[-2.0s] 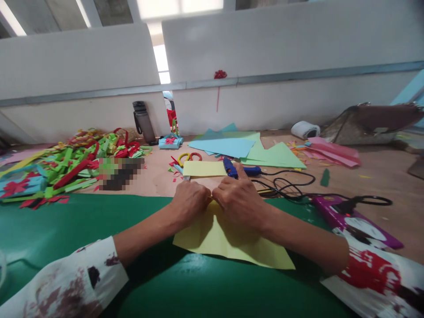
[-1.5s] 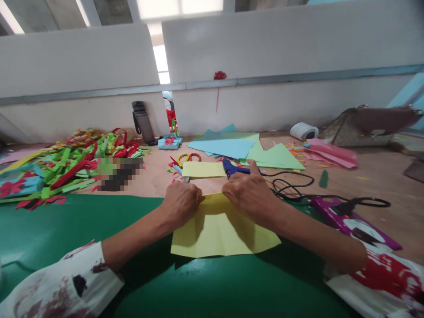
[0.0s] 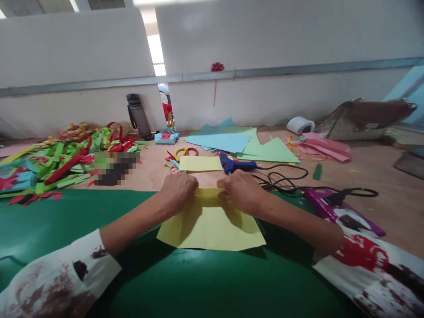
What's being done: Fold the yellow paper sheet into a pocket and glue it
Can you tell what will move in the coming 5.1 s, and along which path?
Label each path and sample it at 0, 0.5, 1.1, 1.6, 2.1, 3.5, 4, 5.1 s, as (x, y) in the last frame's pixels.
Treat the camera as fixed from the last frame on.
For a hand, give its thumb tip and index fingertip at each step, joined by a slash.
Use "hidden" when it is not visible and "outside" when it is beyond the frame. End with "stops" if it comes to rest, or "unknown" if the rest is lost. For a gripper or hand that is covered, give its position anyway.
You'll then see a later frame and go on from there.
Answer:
large creased yellow paper sheet: (211, 221) (208, 196) (207, 196) (207, 193) (209, 193) stops
left hand: (187, 192)/(190, 193) (179, 196)/(184, 190) (190, 220)/(198, 200) (184, 203)/(181, 215) (185, 198)/(199, 184) (213, 241)/(209, 232) (215, 245)/(212, 232) (224, 268)/(217, 227)
right hand: (224, 192)/(224, 194) (193, 263)/(197, 228) (206, 231)/(212, 239) (214, 212)/(210, 212) (223, 210)/(218, 209) (216, 214)/(230, 217) (218, 211)/(228, 218) (230, 228)/(229, 232)

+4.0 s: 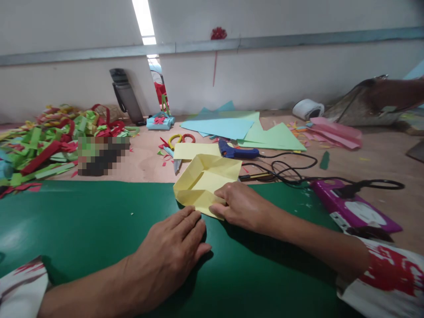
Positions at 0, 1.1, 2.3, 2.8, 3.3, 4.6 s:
left hand: (212, 246)/(209, 229) (221, 271)/(214, 223) (206, 244)/(201, 235) (206, 244)/(199, 226) (206, 246)/(203, 217) (216, 254)/(209, 234)
right hand: (216, 206)/(227, 213) (229, 224)/(228, 228) (204, 205)/(214, 205) (205, 202)/(208, 205) (209, 200)/(208, 200) (226, 220)/(226, 227)

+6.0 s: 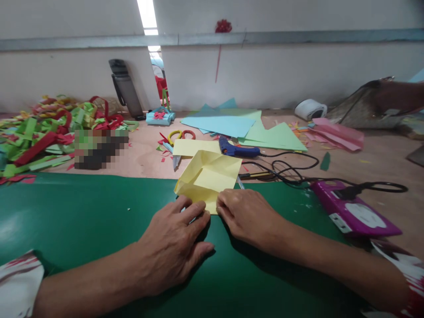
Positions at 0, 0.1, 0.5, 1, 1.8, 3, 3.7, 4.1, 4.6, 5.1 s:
large creased yellow paper sheet: (207, 180) (208, 180) (207, 180) (208, 180) (208, 180) (209, 178) (207, 174) (205, 176) (201, 173) (201, 175)
left hand: (213, 245)/(211, 227) (214, 245)/(212, 226) (215, 249)/(215, 223) (215, 250)/(216, 221) (212, 248)/(211, 228) (212, 216)/(223, 195) (209, 192)/(213, 198) (209, 191)/(207, 194) (211, 193)/(211, 184) (214, 190)/(206, 187)
right hand: (222, 206)/(224, 214) (221, 206)/(225, 215) (223, 206)/(225, 213) (232, 228)/(220, 221) (237, 231)/(234, 228) (227, 197)/(226, 202) (227, 182)/(218, 183) (220, 195)/(228, 200) (222, 188)/(226, 194) (220, 187)/(222, 199)

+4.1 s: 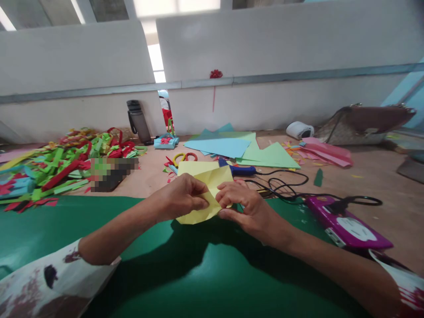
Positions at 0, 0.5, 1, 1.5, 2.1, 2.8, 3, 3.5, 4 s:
left hand: (209, 207)/(207, 210) (209, 208)/(210, 201) (212, 206)/(206, 204) (209, 218)/(207, 210) (209, 215)/(207, 208) (216, 210)/(206, 206) (219, 211)/(212, 208) (221, 218)/(218, 219) (223, 214)/(217, 212)
right hand: (218, 211)/(225, 215) (220, 205)/(223, 210) (217, 204)/(219, 214) (219, 206)/(215, 215) (218, 208)/(214, 210) (220, 200)/(221, 212) (221, 200)/(222, 211) (224, 205)/(214, 196) (227, 209)/(216, 190)

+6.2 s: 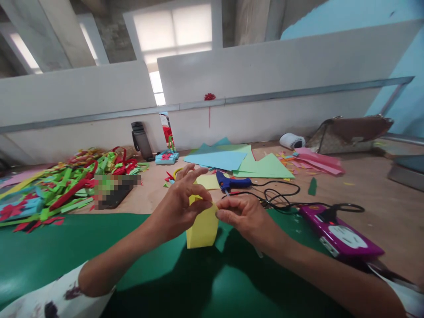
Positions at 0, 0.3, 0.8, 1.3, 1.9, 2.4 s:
large creased yellow paper sheet: (202, 216) (203, 218) (204, 222) (208, 222) (213, 223) (217, 219)
left hand: (208, 200)/(210, 207) (210, 202)/(212, 209) (211, 205)/(214, 210) (211, 199)/(209, 204) (215, 206)/(216, 211) (211, 211)/(216, 211)
right hand: (217, 212)/(214, 219) (218, 213)/(216, 222) (221, 212)/(221, 222) (218, 215)/(220, 220) (222, 210)/(224, 220) (221, 212)/(225, 220)

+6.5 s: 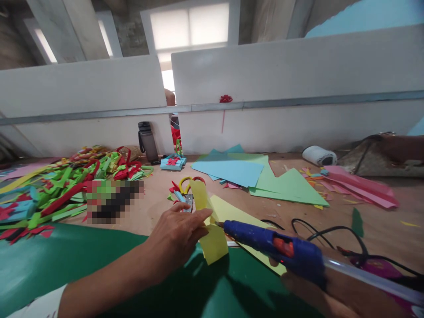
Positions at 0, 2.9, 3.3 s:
left hand: (208, 223)/(214, 214) (212, 229)/(218, 224) (211, 230)/(216, 225)

